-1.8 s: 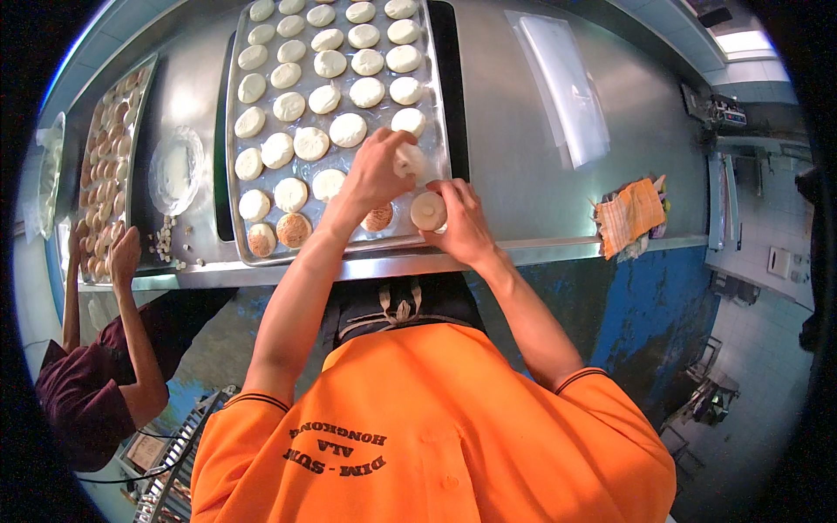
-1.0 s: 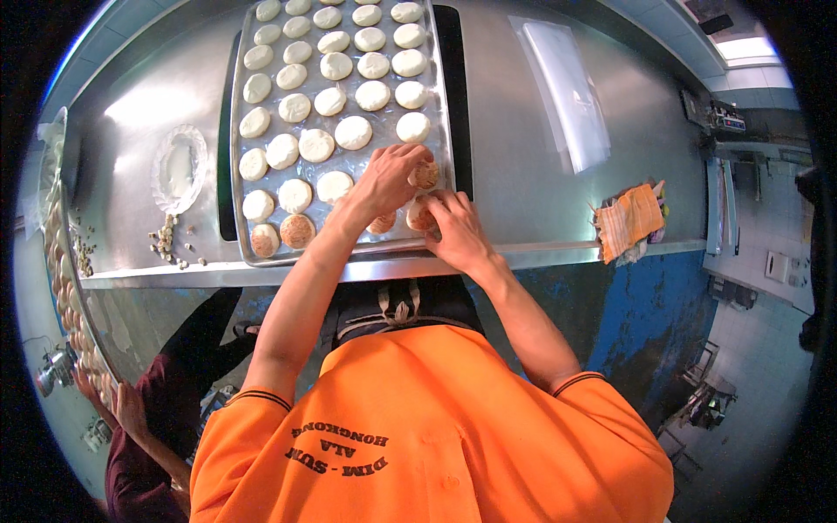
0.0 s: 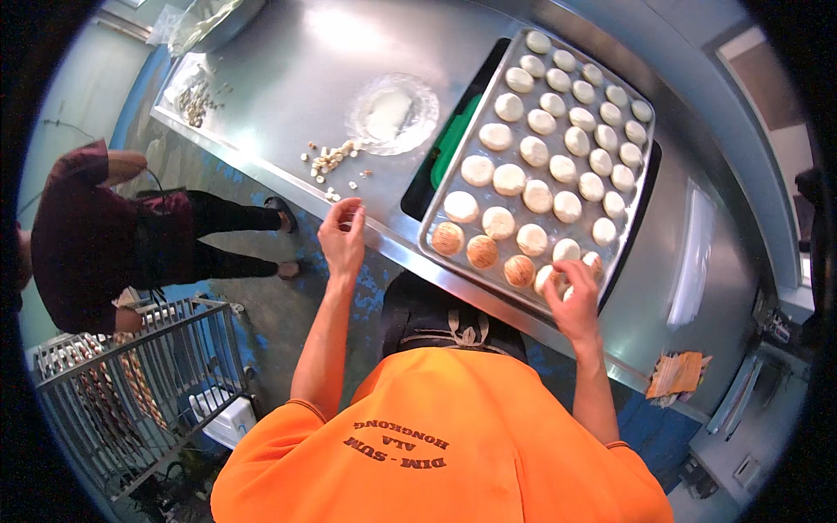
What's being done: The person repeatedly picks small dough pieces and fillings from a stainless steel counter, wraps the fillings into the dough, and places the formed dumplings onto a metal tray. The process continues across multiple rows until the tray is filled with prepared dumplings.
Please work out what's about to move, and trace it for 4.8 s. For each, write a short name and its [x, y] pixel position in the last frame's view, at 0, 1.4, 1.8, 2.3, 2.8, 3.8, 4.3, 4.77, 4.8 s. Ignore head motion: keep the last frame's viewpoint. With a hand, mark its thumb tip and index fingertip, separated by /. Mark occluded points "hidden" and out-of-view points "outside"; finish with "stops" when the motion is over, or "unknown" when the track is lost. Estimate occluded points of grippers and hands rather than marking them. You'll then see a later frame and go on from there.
small dough stem piece: hidden [319, 177] [327, 181] [348, 166] [429, 189] [504, 224] [526, 236] hidden hidden
small dough stem piece: hidden [412, 138] [414, 137] [400, 137] [430, 186] [563, 255] [568, 257] hidden hidden
left hand: [362, 209]/[360, 200] [317, 179]/[319, 173] [326, 183]/[327, 177] [339, 169]/[345, 164] [416, 187]/[423, 180] [525, 239]/[527, 233] [526, 244]/[526, 230] [531, 249]/[538, 225] [532, 249]/[537, 224]
right hand: [549, 285]/[553, 267] [410, 137]/[415, 138] [413, 137]/[419, 135] [401, 136]/[404, 139] [434, 199]/[441, 186] [562, 266]/[566, 259] [562, 273]/[576, 261] [551, 257]/[567, 234] [552, 257]/[569, 234]

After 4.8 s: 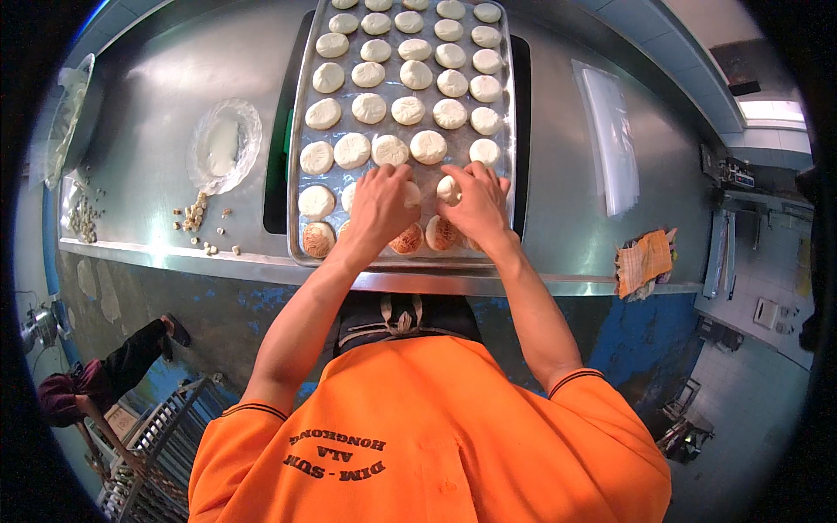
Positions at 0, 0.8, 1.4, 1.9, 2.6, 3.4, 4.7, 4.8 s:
small dough stem piece: hidden hidden hidden hidden hidden [207, 226] [256, 159] [255, 163]
left hand: [413, 207]/[407, 179] [413, 209]/[415, 180] [409, 207]/[413, 177] [213, 251]/[208, 242] [203, 228]/[197, 221] [183, 240]/[188, 238] [189, 238]/[190, 229] [190, 239]/[192, 228]
right hand: [440, 205]/[448, 174] [443, 204]/[455, 178] [437, 203]/[454, 179] [289, 236]/[288, 229] [209, 223]/[208, 217] [213, 234]/[211, 225] [253, 157]/[257, 153] [253, 162]/[256, 157]

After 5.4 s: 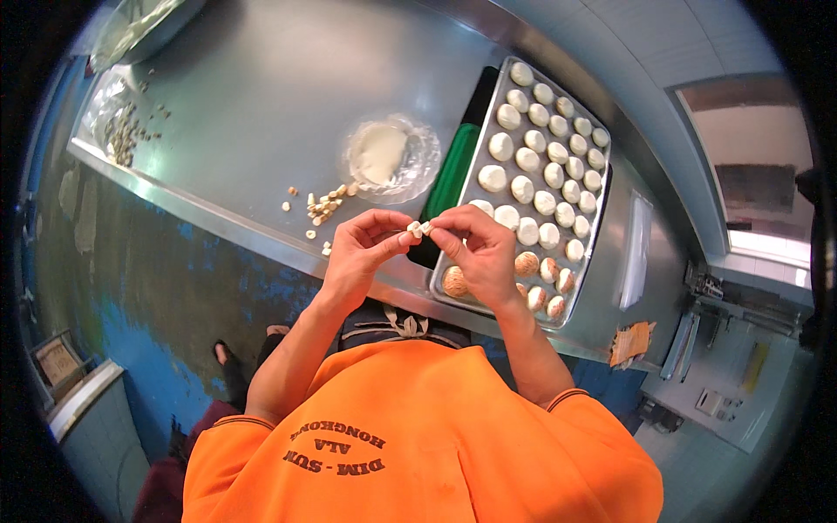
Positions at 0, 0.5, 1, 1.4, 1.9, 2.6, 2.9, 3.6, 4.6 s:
small dough stem piece: [413, 229] [493, 249] [466, 245] [457, 250] hidden hidden hidden hidden hidden
small dough stem piece: [425, 228] [504, 252] [518, 262] [496, 260] hidden hidden hidden hidden hidden
left hand: [409, 235]/[409, 222] [491, 254]/[488, 241] [466, 247]/[468, 238] [456, 255]/[457, 243] [457, 264]/[464, 236] [468, 260]/[470, 235] [462, 263]/[468, 237] [449, 254]/[450, 237] [312, 226]/[311, 217]
right hand: [433, 234]/[432, 225] [508, 263]/[512, 254] [521, 267]/[521, 261] [500, 266]/[500, 260] [495, 269]/[490, 250] [489, 266]/[504, 245] [482, 266]/[500, 247] [482, 261]/[497, 249] [345, 224]/[348, 216]

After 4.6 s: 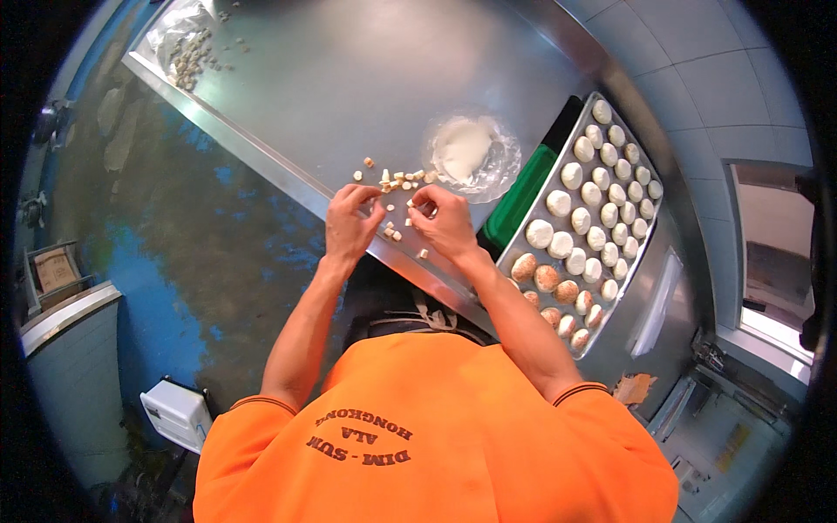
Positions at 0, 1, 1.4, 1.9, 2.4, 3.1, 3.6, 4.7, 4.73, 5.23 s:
small dough stem piece: [383, 191] [403, 198] [418, 205] [520, 240] [554, 259] [532, 227] hidden hidden hidden hidden
small dough stem piece: [411, 204] [471, 176] [466, 178] [536, 245] [588, 275] [557, 241] hidden hidden hidden hidden
left hand: [378, 202]/[378, 193] [400, 204]/[398, 196] [419, 209]/[415, 200] [515, 243]/[514, 231] [553, 262]/[549, 254] [531, 234]/[534, 218] [523, 243]/[540, 216] [524, 238]/[540, 219] [525, 239]/[541, 219] [432, 220]/[430, 204]
right hand: [411, 209]/[416, 202] [474, 175]/[477, 174] [468, 179]/[471, 178] [541, 257]/[543, 251] [590, 286]/[591, 282] [558, 247]/[559, 245] [542, 248]/[553, 225] [535, 247]/[551, 227] [536, 247]/[552, 228] [498, 240]/[500, 234]

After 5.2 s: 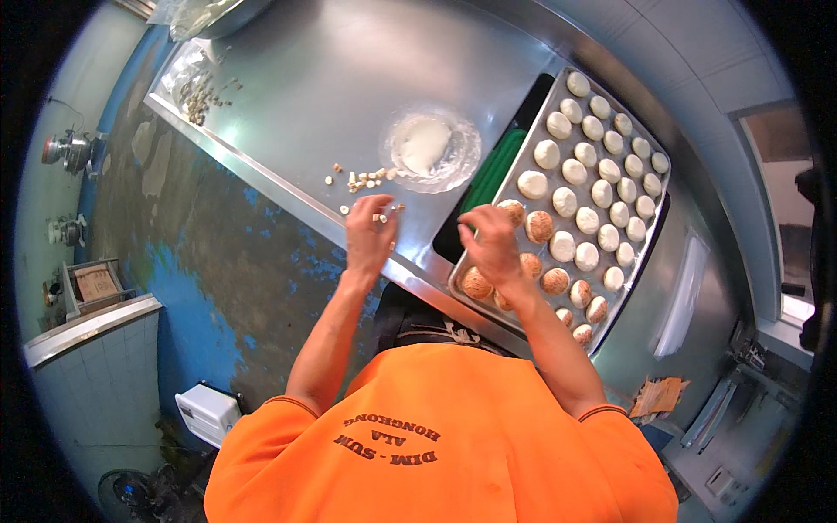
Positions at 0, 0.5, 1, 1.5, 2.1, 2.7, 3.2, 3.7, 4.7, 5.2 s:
small dough stem piece: hidden hidden [357, 187] [347, 187] [357, 191] [430, 203] [520, 259] hidden hidden hidden
small dough stem piece: hidden hidden [379, 187] [398, 178] [441, 176] [446, 202] [528, 262] [585, 251] hidden hidden
left hand: [398, 214]/[393, 199] [368, 196]/[367, 183] [356, 195]/[352, 184] [346, 192]/[343, 184] [357, 196]/[356, 188] [423, 207]/[426, 200] [515, 261]/[516, 253] [556, 252]/[559, 244] [556, 259]/[568, 229] [562, 259]/[572, 235]
right hand: [464, 228]/[465, 221] [384, 190]/[386, 187] [383, 195]/[385, 192] [403, 185]/[408, 184] [439, 179]/[443, 177] [452, 210]/[456, 204] [531, 275]/[537, 270] [586, 260]/[586, 257] [570, 264]/[590, 245] [574, 263]/[592, 258]

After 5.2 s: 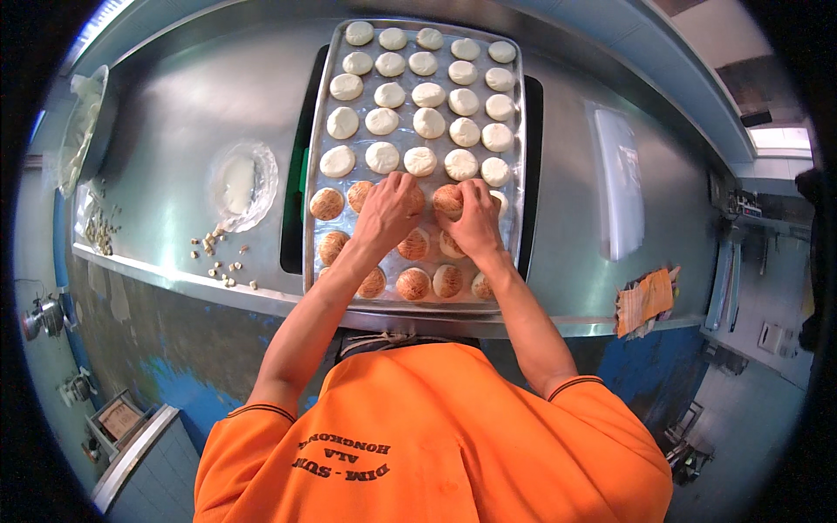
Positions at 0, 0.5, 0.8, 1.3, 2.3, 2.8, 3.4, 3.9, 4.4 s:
small dough stem piece: hidden hidden [196, 254] [195, 253] [203, 253] [202, 254] [228, 240] [336, 252] [418, 216]
small dough stem piece: hidden hidden hidden [228, 235] [291, 193] [270, 184] [237, 232] [348, 250] [494, 203]
left hand: [420, 214]/[414, 185] [283, 243]/[271, 234] [216, 263]/[207, 258] [204, 252]/[199, 245] [211, 256]/[206, 249] [210, 255]/[207, 247] [230, 245]/[239, 229] [332, 255]/[339, 239] [422, 221]/[417, 213]
right hand: [441, 211]/[457, 196] [336, 241]/[332, 231] [243, 239]/[242, 238] [231, 231]/[232, 224] [290, 196]/[291, 192] [272, 185]/[275, 181] [244, 239]/[239, 226] [363, 261]/[359, 249] [496, 206]/[497, 198]

